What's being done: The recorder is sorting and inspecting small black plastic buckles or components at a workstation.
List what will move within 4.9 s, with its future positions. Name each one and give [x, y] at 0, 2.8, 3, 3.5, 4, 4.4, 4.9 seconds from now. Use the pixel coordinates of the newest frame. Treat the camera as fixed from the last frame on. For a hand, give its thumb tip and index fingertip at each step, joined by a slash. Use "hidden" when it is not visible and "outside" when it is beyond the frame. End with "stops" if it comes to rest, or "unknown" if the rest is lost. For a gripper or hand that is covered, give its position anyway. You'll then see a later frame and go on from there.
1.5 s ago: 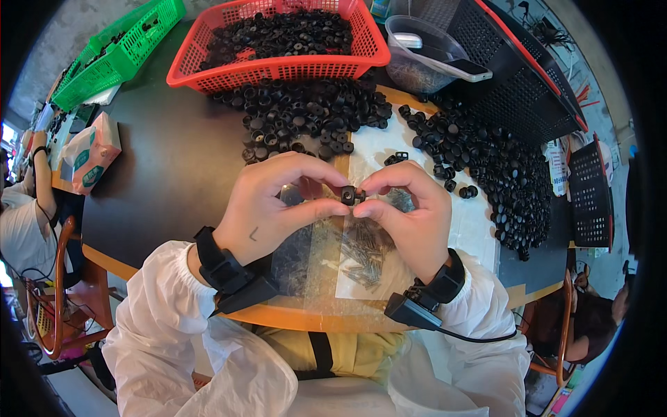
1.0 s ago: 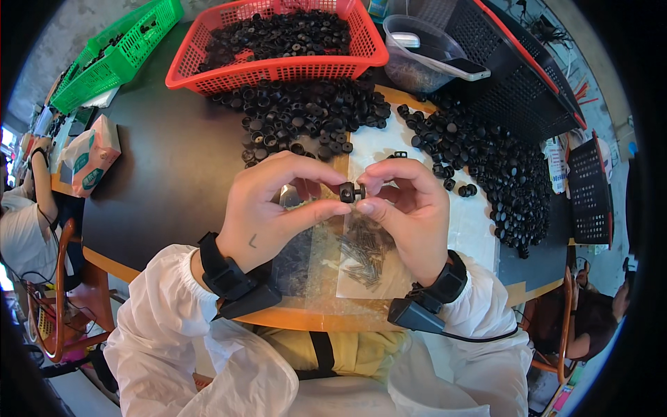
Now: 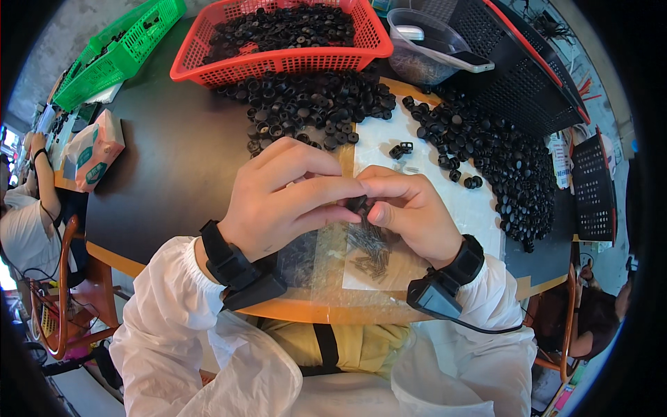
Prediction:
black plastic buckle assembly: [360, 205] [346, 207] [362, 207] [354, 208] [365, 221] [358, 229] hidden
left hand: [345, 219]/[359, 185] [342, 216]/[349, 192] [337, 217]/[345, 191] [344, 224]/[358, 191] [346, 231]/[371, 210] [340, 233]/[363, 218] [316, 165]/[334, 151]

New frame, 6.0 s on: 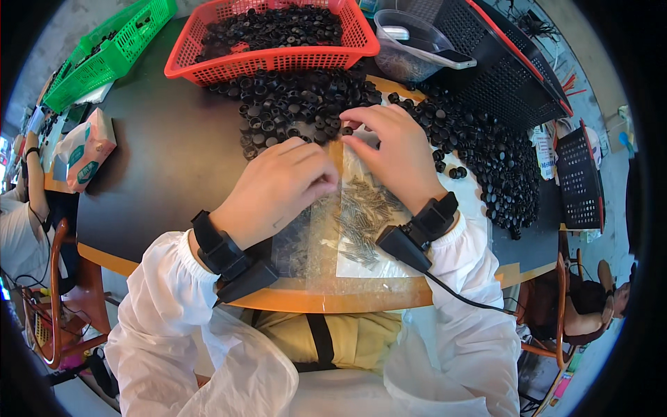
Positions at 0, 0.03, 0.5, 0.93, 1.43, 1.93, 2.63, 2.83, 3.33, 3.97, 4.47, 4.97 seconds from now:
small black plastic wheel: [347, 131] [349, 131] [336, 148] [344, 140] [337, 157] [360, 124] [338, 148] [338, 151] [336, 151] [338, 156] [333, 160] [324, 188]
black plastic buckle housing: hidden hidden hidden hidden hidden hidden [326, 147] [326, 148] [324, 150] [325, 154] [325, 157] [319, 187]
left hand: [326, 193]/[329, 184] [325, 190]/[328, 180] [310, 153]/[319, 136] [317, 157]/[322, 145] [312, 162]/[318, 148] [298, 156]/[297, 130] [317, 162]/[326, 131] [318, 164]/[325, 133] [315, 167]/[322, 134] [317, 174]/[325, 136] [315, 173]/[327, 138] [311, 197]/[326, 168]
right hand: [351, 141]/[351, 125] [351, 140]/[351, 123] [339, 160]/[334, 135] [349, 143]/[340, 123] [340, 158]/[328, 145] [370, 126]/[353, 117] [336, 159]/[336, 140] [335, 164]/[338, 143] [333, 164]/[337, 146] [336, 174]/[338, 149] [337, 170]/[335, 138] [329, 191]/[316, 152]

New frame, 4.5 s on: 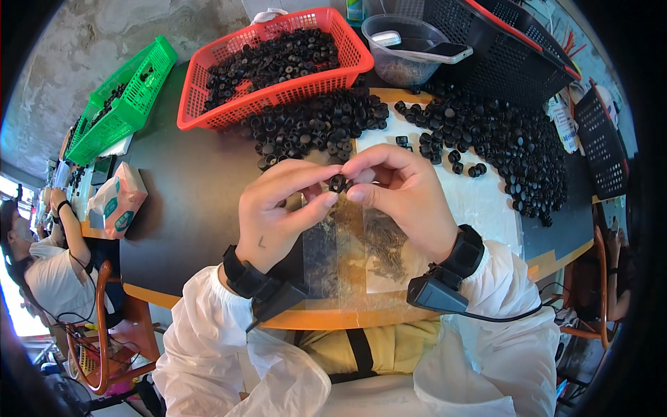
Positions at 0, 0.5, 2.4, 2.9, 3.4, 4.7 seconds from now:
small black plastic wheel: [345, 185] [342, 213] [347, 201] [357, 211] [371, 224] hidden
black plastic buckle housing: [337, 183] [337, 212] [341, 201] [350, 211] [366, 223] hidden
left hand: [332, 199]/[336, 165] [332, 221]/[340, 194] [348, 220]/[338, 187] [353, 230]/[346, 194] [360, 248]/[365, 200] [359, 236]/[363, 225]
right hand: [350, 194]/[343, 164] [347, 215]/[329, 179] unknown

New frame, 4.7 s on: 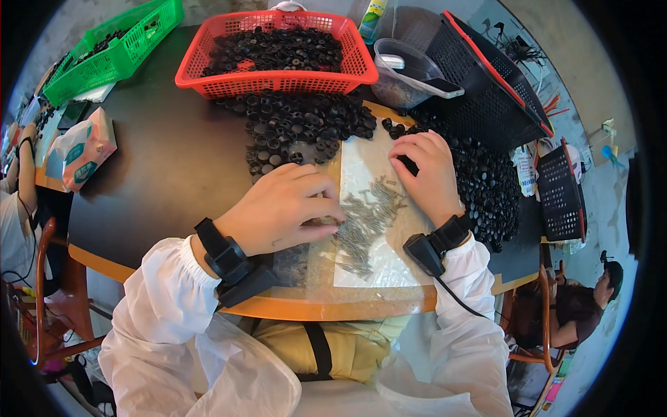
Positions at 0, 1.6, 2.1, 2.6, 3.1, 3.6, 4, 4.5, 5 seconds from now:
small black plastic wheel: hidden hidden hidden hidden hidden [356, 158] [353, 177] [345, 187] [346, 195]
left hand: [331, 231]/[337, 220] [322, 231]/[323, 227] [329, 231]/[329, 226] [329, 233]/[327, 226] [329, 229]/[328, 222] [320, 227]/[326, 219] [319, 230]/[324, 224] [319, 198]/[319, 188] [321, 206]/[320, 197]

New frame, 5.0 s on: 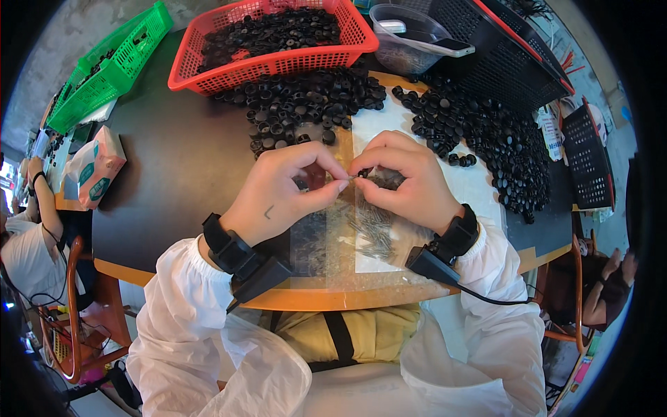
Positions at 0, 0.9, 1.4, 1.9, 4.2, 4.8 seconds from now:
small black plastic wheel: [363, 173] [373, 184] [363, 173] [358, 177] [351, 164] [347, 179]
left hand: [337, 188]/[335, 179] [341, 199]/[338, 188] [337, 181]/[339, 149] [340, 190]/[340, 142] [336, 182]/[335, 152] [338, 201]/[325, 167]
right hand: [362, 187]/[357, 172] [373, 188]/[369, 179] [366, 187]/[368, 164] [362, 188]/[361, 167] [353, 177]/[352, 157] [353, 190]/[354, 168]

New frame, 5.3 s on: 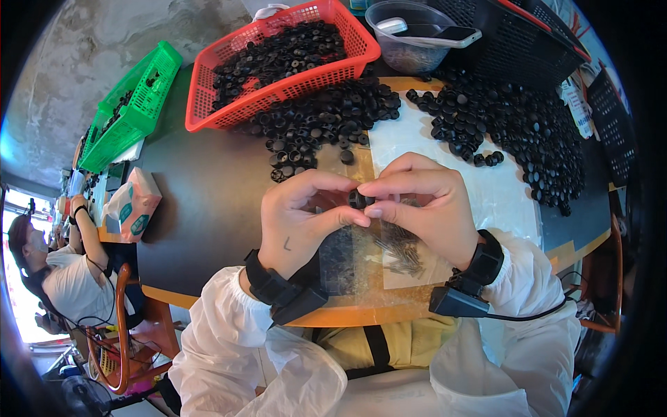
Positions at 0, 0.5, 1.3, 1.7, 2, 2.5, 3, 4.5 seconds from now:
small black plastic wheel: [367, 199] [369, 205] [371, 234] [404, 152] hidden hidden hidden hidden
black plastic buckle housing: [357, 199] [361, 203] [367, 235] [401, 152] hidden hidden hidden hidden
small black plastic wheel: hidden hidden hidden hidden hidden hidden [434, 117] [378, 194]
left hand: [363, 216]/[350, 186] [361, 220]/[355, 189] [356, 237]/[365, 212] [372, 220]/[365, 194] [375, 251]/[375, 230] [369, 242]/[368, 234] [364, 231]/[361, 222] [361, 203]/[351, 153]
right hand: [371, 216]/[361, 187] [372, 210]/[357, 177] [377, 239]/[356, 219] [409, 171]/[398, 154] [435, 130]/[427, 114] [382, 165]/[373, 153] [436, 127]/[433, 110] [390, 203]/[374, 184]

